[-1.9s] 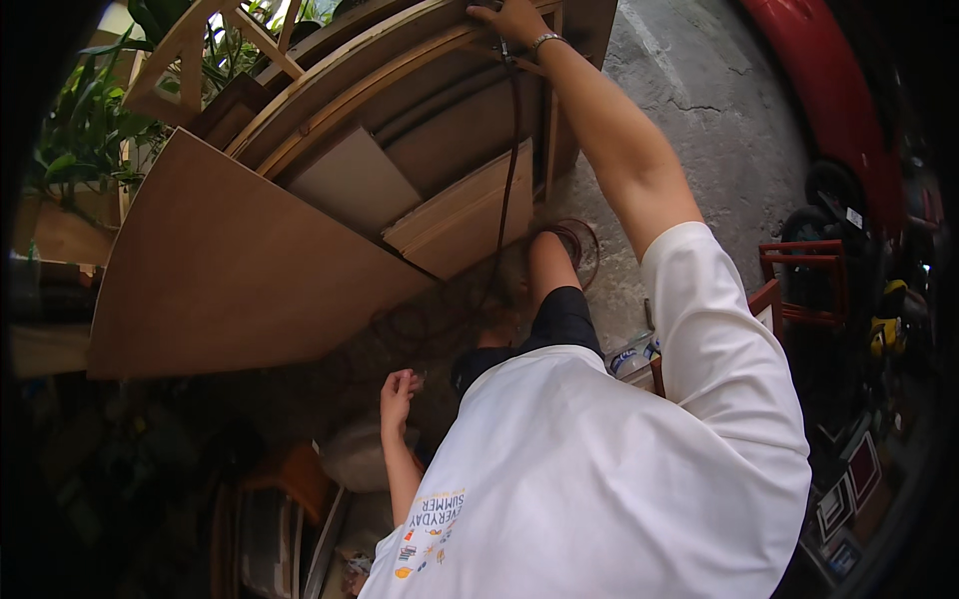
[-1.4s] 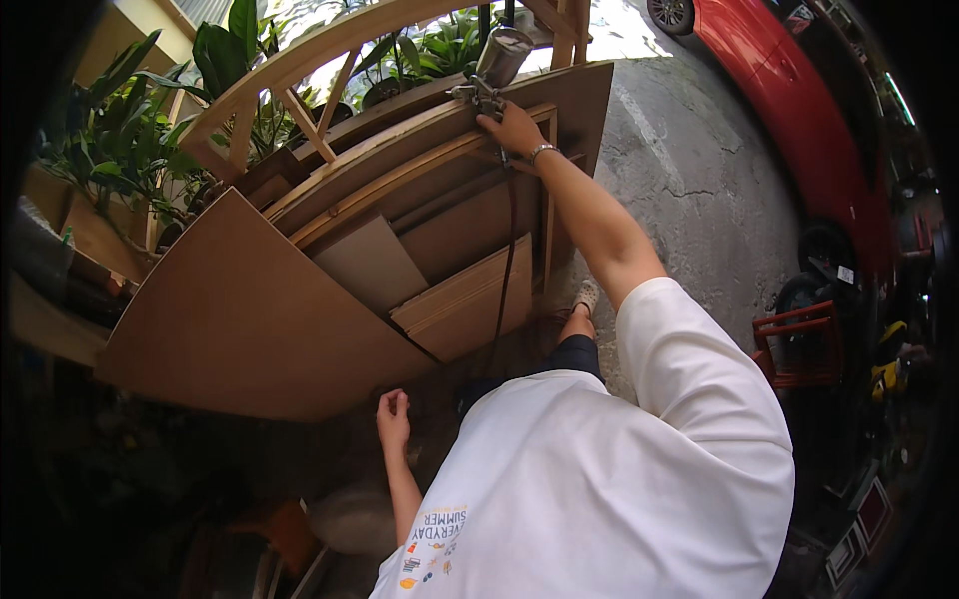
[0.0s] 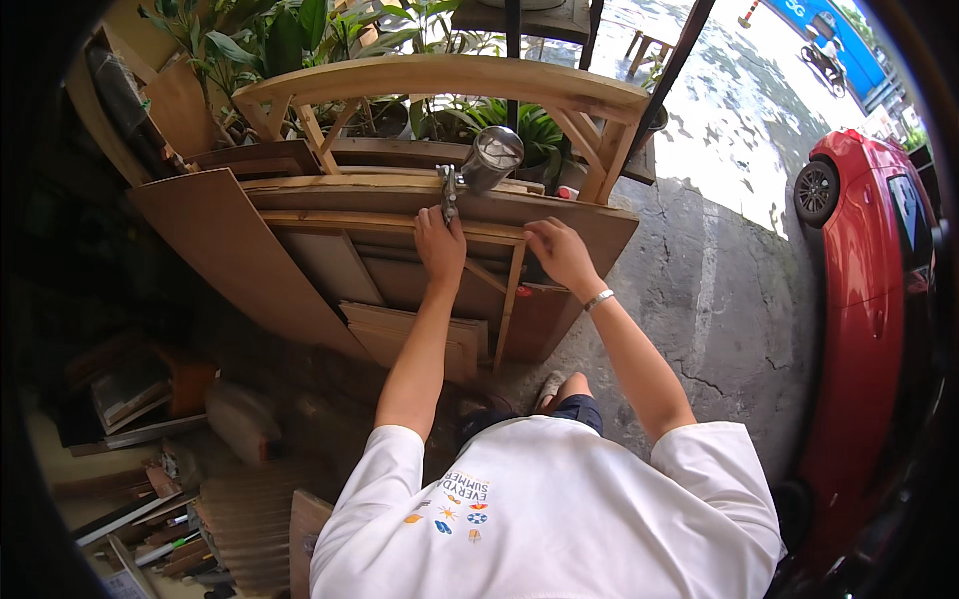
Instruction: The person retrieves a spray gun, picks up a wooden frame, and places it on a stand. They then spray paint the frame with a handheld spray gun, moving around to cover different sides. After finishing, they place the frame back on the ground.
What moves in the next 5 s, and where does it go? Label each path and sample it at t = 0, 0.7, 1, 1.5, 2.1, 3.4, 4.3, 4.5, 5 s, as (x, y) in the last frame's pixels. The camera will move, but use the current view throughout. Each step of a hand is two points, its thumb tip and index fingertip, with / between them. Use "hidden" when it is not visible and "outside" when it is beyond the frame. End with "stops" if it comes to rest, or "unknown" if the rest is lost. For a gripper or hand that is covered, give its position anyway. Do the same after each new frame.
metal spray gun with cup: (470, 174) (498, 181) (504, 193) (486, 188) (452, 203) (483, 184) (471, 198) (445, 217) (354, 315)
red air hose: hidden (467, 314) (466, 321) (466, 341) (458, 433) (465, 350) (489, 361) (485, 385) (456, 443)
left hand: (455, 212)/(445, 215) (485, 219)/(473, 213) (489, 231)/(479, 224) (487, 232)/(471, 232) (469, 266)/(457, 278) (486, 226)/(472, 222) (502, 237)/(488, 247) (487, 253)/(467, 264) (469, 357)/(427, 351)
right hand: (528, 235)/(529, 230) (582, 212)/(579, 202) (570, 211)/(576, 190) (538, 201)/(541, 169) (515, 387)/(508, 382) (594, 309)/(590, 307) (533, 286)/(510, 259) (513, 309)/(487, 282) (455, 338)/(443, 327)

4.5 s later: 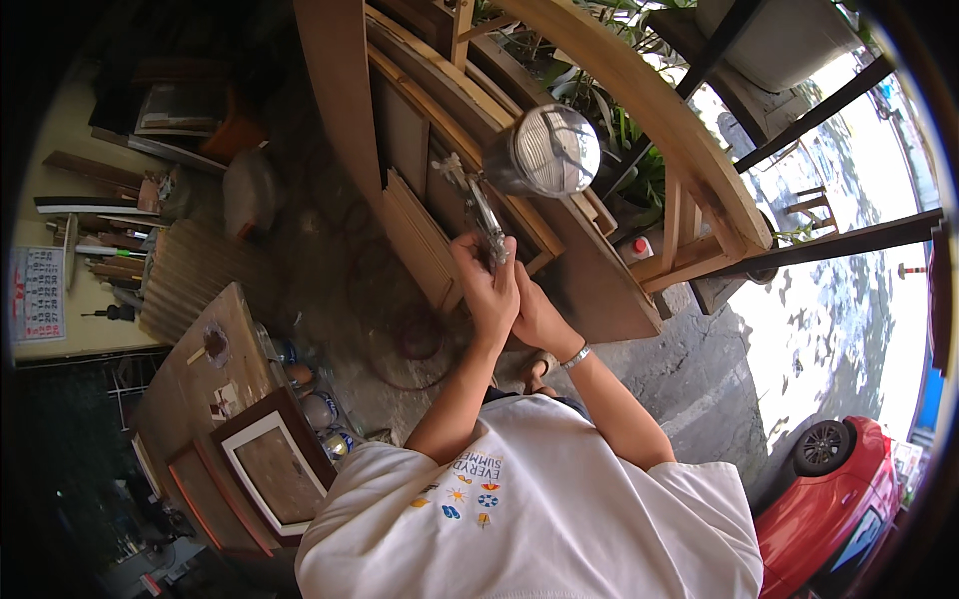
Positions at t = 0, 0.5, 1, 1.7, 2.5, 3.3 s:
metal spray gun with cup: (506, 180) (331, 211) (244, 378) (335, 402) (575, 201) (573, 198)
red air hose: (412, 341) (402, 342) hidden hidden (404, 259) (427, 264)
left hand: (511, 242)/(488, 235) (411, 313)/(382, 279) (296, 368)/(365, 339) (383, 350)/(389, 332) (518, 212)/(503, 214) (528, 213)/(513, 211)
right hand: (494, 304)/(495, 263) (418, 286)/(419, 269) (388, 336)/(374, 323) (388, 316)/(371, 292) (615, 324)/(606, 321) (591, 259)/(638, 225)

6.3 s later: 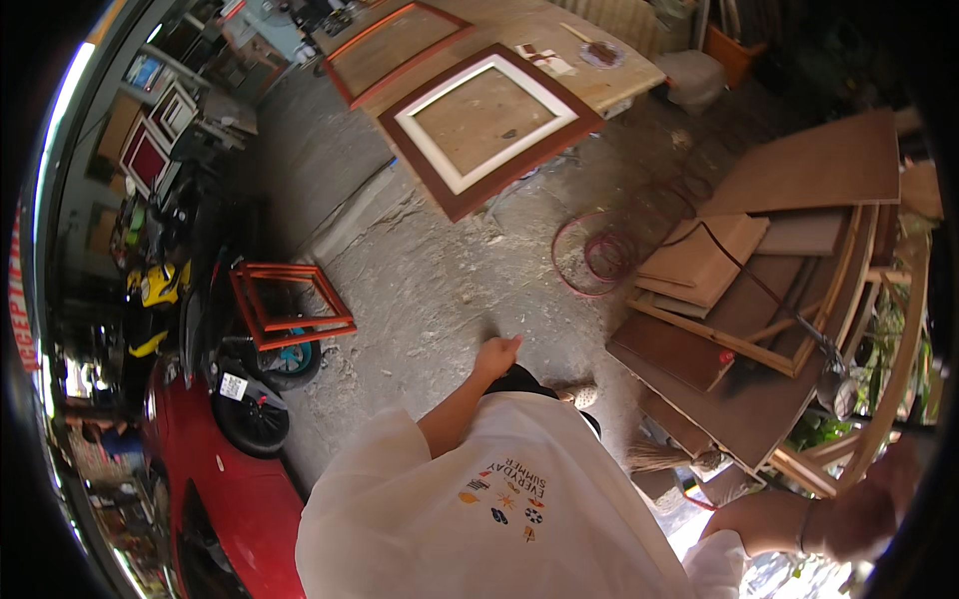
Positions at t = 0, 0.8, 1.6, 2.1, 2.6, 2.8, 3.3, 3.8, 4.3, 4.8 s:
large red-orange wooden frame: (394, 51) (394, 51) (394, 51) (384, 56) (380, 60) (380, 60) (426, 136) (469, 473) outside outside
left hand: (516, 341)/(508, 358) (363, 305)/(367, 322) (298, 150)/(296, 152) (338, 61)/(334, 55) (333, 56)/(330, 66) (321, 62)/(323, 71) (332, 73)/(341, 86) (445, 276)/(444, 282) (584, 539)/(571, 530) (659, 574)/(646, 573)

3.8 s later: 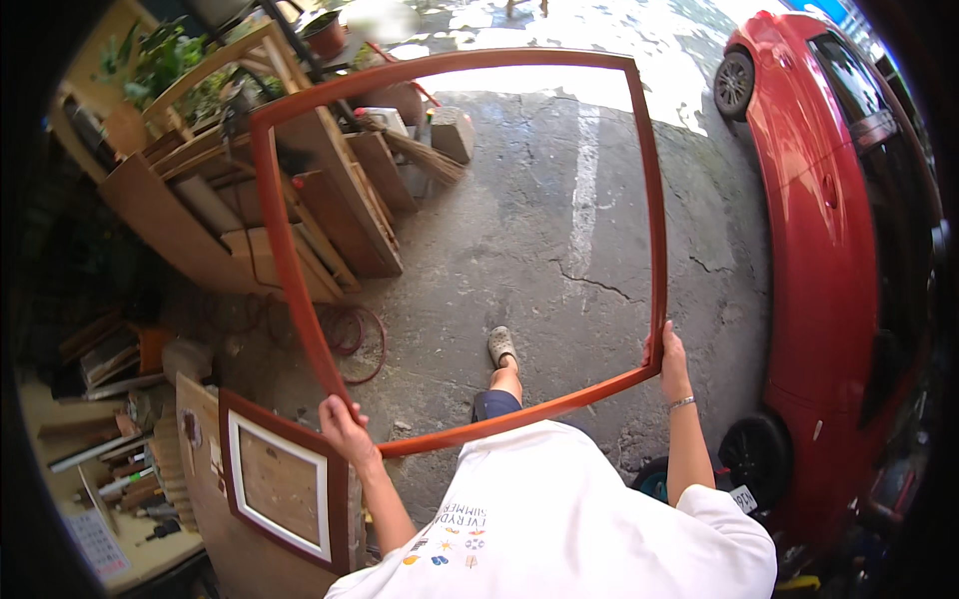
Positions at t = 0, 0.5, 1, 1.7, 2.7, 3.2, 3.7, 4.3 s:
large red-orange wooden frame: (472, 240) (627, 113) (570, 31) outside outside outside stops
left hand: (327, 399)/(342, 400) (476, 124)/(483, 140) (468, 58)/(477, 66) outside outside outside/(455, 3) (530, 6)/(532, 10) (600, 32)/(597, 30)
right hand: (670, 319)/(649, 339) (742, 156)/(723, 160) (664, 36)/(655, 39) outside outside outside outside (508, 3)/(511, 3)

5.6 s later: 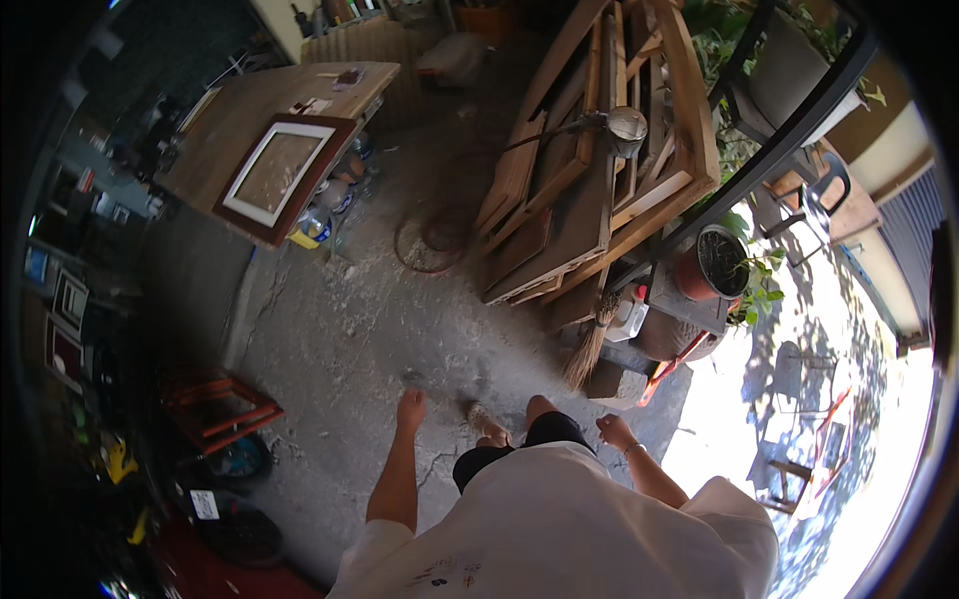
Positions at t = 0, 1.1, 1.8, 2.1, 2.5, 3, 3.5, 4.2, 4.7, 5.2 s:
metal spray gun with cup: (611, 129) (625, 162) (569, 340) (565, 510) outside hidden hidden hidden hidden hidden
red air hose: (437, 232) (438, 218) (408, 242) (419, 363) (439, 479) outside outside outside outside outside
left hand: (422, 391)/(417, 395) (572, 135)/(572, 134) (499, 305)/(507, 292) (469, 507)/(492, 479) outside (512, 526)/(514, 521) (568, 579)/(567, 571) outside/(671, 596) (721, 598)/(717, 596) (752, 588)/(748, 587)
right hand: (593, 421)/(597, 426) (429, 439)/(424, 442) (494, 287)/(551, 330) (511, 491)/(535, 528) outside unknown

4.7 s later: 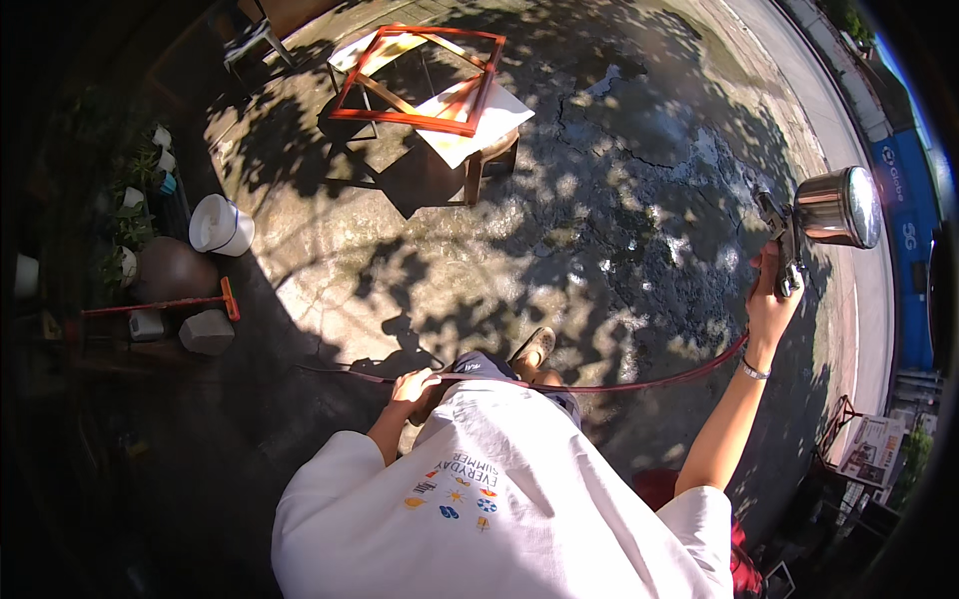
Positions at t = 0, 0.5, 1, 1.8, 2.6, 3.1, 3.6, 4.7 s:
metal spray gun with cup: (806, 225) (737, 47) outside (567, 17) (561, 77) (545, 121) (548, 31) (527, 44)
red air hose: (562, 389) (641, 238) (596, 134) (565, 99) (554, 167) (552, 206) (565, 136) (547, 149)
left hand: (437, 379)/(428, 381) (506, 307)/(491, 314) (531, 224)/(519, 224) (488, 175)/(483, 172) (471, 222)/(461, 229) (470, 248)/(461, 257) (503, 203)/(497, 215) (462, 226)/(454, 239)
right hand: (768, 254)/(762, 246) (726, 67)/(722, 69) (635, 8)/(635, 15) (567, 32)/(565, 34) (563, 98)/(567, 100) (557, 136)/(554, 134) (550, 46)/(554, 54) (536, 60)/(539, 65)

